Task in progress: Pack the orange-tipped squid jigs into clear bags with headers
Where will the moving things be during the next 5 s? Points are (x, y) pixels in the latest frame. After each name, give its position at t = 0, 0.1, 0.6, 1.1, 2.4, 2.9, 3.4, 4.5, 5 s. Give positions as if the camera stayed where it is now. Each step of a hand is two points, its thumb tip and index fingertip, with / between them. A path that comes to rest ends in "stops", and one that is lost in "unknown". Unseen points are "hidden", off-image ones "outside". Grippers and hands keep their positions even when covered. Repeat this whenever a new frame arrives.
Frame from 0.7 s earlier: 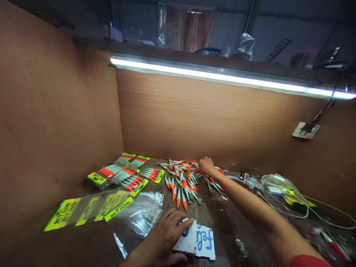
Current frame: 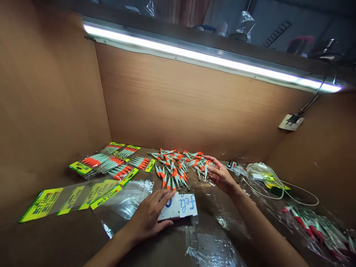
white card sleeve with blue lettering: (178, 207) (177, 202) (174, 199) (173, 199) (174, 204) (174, 203) (172, 202) (174, 209) (174, 207)
orange-tipped squid jig: (206, 170) (202, 175) (185, 198) (176, 206) (180, 212) (178, 208) (176, 207) (178, 215) (180, 216)
orange-tipped squid jig: hidden hidden hidden hidden (184, 201) (177, 202) (176, 201) (178, 209) (180, 211)
orange-tipped squid jig: hidden hidden hidden hidden hidden hidden hidden (201, 197) (184, 202)
left hand: (169, 222)/(176, 193) (170, 217)/(174, 189) (171, 217)/(171, 185) (168, 216)/(169, 185) (170, 222)/(173, 189) (166, 222)/(171, 188) (163, 222)/(169, 187) (165, 227)/(173, 191) (167, 226)/(175, 190)
right hand: (209, 167)/(205, 158) (207, 172)/(205, 166) (192, 197)/(189, 194) (188, 170)/(185, 171) (186, 202)/(187, 201) (195, 155)/(194, 155) (185, 153)/(187, 151) (206, 193)/(200, 194) (186, 204)/(187, 204)

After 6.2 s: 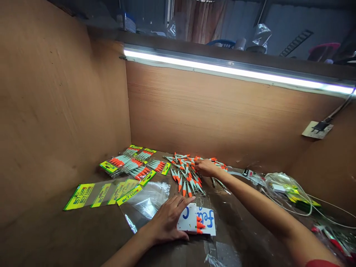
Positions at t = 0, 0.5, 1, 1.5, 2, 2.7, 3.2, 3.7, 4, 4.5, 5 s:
white card sleeve with blue lettering: (195, 220) (196, 224) (199, 227) (199, 231) (197, 232) (198, 231) (203, 216) (203, 223) (202, 221) stops
orange-tipped squid jig: (199, 231) (200, 236) (203, 239) (204, 246) (204, 247) (204, 245) (211, 228) (210, 236) (208, 234) stops
orange-tipped squid jig: (200, 226) (201, 231) (204, 234) (206, 239) (205, 241) (205, 239) (211, 222) (209, 230) (209, 228) stops
orange-tipped squid jig: (199, 220) (200, 224) (203, 227) (204, 232) (204, 232) (205, 231) (209, 215) (208, 222) (207, 221) stops
orange-tipped squid jig: hidden (215, 166) (217, 184) (220, 177) (203, 201) (213, 201) (209, 207) (207, 216) stops
orange-tipped squid jig: hidden hidden hidden hidden hidden hidden hidden hidden (211, 170) (222, 188) (211, 206)
left hand: (189, 242)/(194, 199) (190, 245)/(196, 201) (191, 251)/(197, 201) (193, 236)/(195, 197) (187, 204)/(190, 203) (186, 248)/(193, 202) (191, 234)/(193, 203) (191, 244)/(193, 209) (191, 244)/(192, 208) (191, 239)/(193, 206) (192, 240)/(193, 207)
right hand: (199, 170)/(198, 172) (214, 169)/(213, 167) (220, 184)/(218, 181) (223, 179)/(221, 176) (210, 201)/(207, 195) (223, 200)/(219, 200) (210, 206)/(210, 207) (199, 182)/(195, 183) (205, 168)/(201, 162) (229, 189)/(227, 186) (213, 207)/(214, 208)

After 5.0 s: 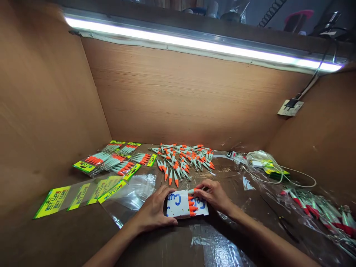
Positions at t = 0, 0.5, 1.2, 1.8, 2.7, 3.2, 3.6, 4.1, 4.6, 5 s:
white card sleeve with blue lettering: (186, 204) (187, 208) (200, 212) (212, 202) (209, 205) (207, 214) (203, 220) (214, 202) (222, 199) (214, 210)
clear bag with yellow header: (130, 189) (130, 189) (133, 196) (157, 204) (163, 216) (170, 215) (160, 213) (161, 207) (177, 197) (170, 208)
orange-tipped squid jig: (192, 214) (194, 218) (202, 203) (209, 191) (205, 193) (201, 202) (198, 208) (210, 191) (218, 188) (209, 198)
orange-tipped squid jig: (192, 209) (194, 213) (200, 207) (207, 195) (204, 198) (200, 208) (198, 213) (209, 196) (216, 193) (208, 204)
orange-tipped squid jig: (191, 203) (193, 207) (198, 211) (207, 199) (204, 203) (201, 213) (198, 219) (209, 201) (216, 198) (209, 210)
orange-tipped squid jig: (190, 198) (193, 202) (196, 214) (206, 204) (203, 208) (201, 219) (198, 226) (209, 206) (216, 203) (209, 217)
orange-tipped squid jig: (195, 191) (192, 198) (194, 218) (205, 208) (202, 213) (201, 225) (199, 232) (208, 211) (216, 208) (209, 223)
left hand: (176, 224)/(177, 194) (180, 229)/(182, 197) (134, 201)/(131, 196) (167, 187)/(163, 195) (174, 204)/(168, 211) (176, 211)/(177, 195) (191, 236)/(189, 203) (170, 193)/(171, 192) (175, 200)/(178, 197) (179, 208)/(179, 194)
right hand: (196, 191)/(197, 192) (198, 198)/(191, 191) (221, 235)/(215, 245) (228, 220)/(218, 193) (227, 223)/(217, 194) (229, 230)/(213, 203) (227, 236)/(211, 205) (233, 221)/(223, 191) (242, 219)/(232, 187) (236, 229)/(223, 198)

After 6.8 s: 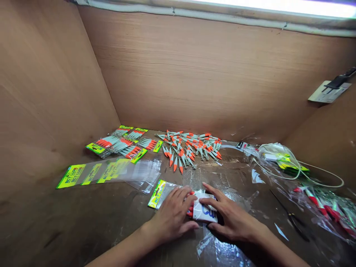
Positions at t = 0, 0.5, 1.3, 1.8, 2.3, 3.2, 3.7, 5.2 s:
white card sleeve with blue lettering: (201, 207) (197, 203) (181, 160) hidden hidden (208, 149) (206, 169) (206, 169)
clear bag with yellow header: (173, 198) (173, 201) (188, 188) hidden hidden (183, 218) (185, 216) (198, 197)
left hand: (198, 227)/(197, 201) (195, 218)/(194, 187) (204, 191)/(195, 164) unknown
right hand: (215, 225)/(201, 202) (212, 222)/(203, 200) (238, 177)/(247, 136) (232, 167)/(235, 137) (234, 164)/(236, 135) (220, 144)/(221, 131) (198, 205)/(193, 198) (203, 194)/(204, 192)

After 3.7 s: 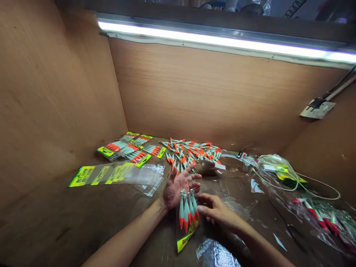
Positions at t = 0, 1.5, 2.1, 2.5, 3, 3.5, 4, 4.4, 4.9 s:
clear bag with yellow header: (187, 217) (199, 200) (202, 204) (204, 202) (201, 201) (197, 208) (199, 220) stops
left hand: (176, 166)/(195, 165) (207, 196)/(204, 192) (208, 199)/(205, 192) (210, 201)/(207, 194) (209, 202)/(205, 192) (210, 208)/(205, 196) (205, 220)/(204, 194) (198, 226)/(206, 206) (200, 215)/(203, 205)
right hand: (200, 207)/(195, 201) (205, 197)/(205, 197) (207, 199)/(208, 202) (208, 199)/(204, 195) (207, 198)/(207, 197) (211, 197)/(211, 209) (222, 202)/(214, 199) (220, 207)/(215, 204) (220, 207)/(215, 206)

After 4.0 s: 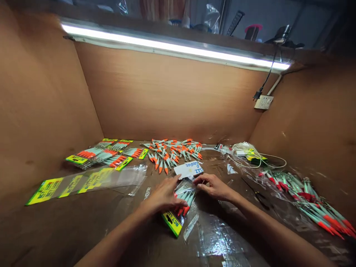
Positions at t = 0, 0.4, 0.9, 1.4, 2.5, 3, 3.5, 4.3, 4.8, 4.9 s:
clear bag with yellow header: (181, 206) (184, 205) (182, 206) (184, 205) (181, 206) (181, 190) (180, 183) (179, 193) (182, 198) (184, 198)
left hand: (186, 204)/(185, 183) (181, 212)/(187, 192) (182, 202)/(185, 192) (187, 200)/(185, 195) (185, 186)/(181, 188) (181, 172)/(178, 176) (183, 182)/(179, 182) (178, 170)/(180, 173) (177, 171)/(179, 173) (179, 173)/(181, 176)
right hand: (201, 185)/(194, 184) (200, 191)/(195, 190) (200, 191)/(196, 191) (201, 192)/(200, 195) (200, 187)/(200, 187) (196, 174)/(194, 172) (185, 164)/(185, 165) (185, 170)/(183, 170) (185, 168)/(182, 161) (184, 171)/(177, 167)

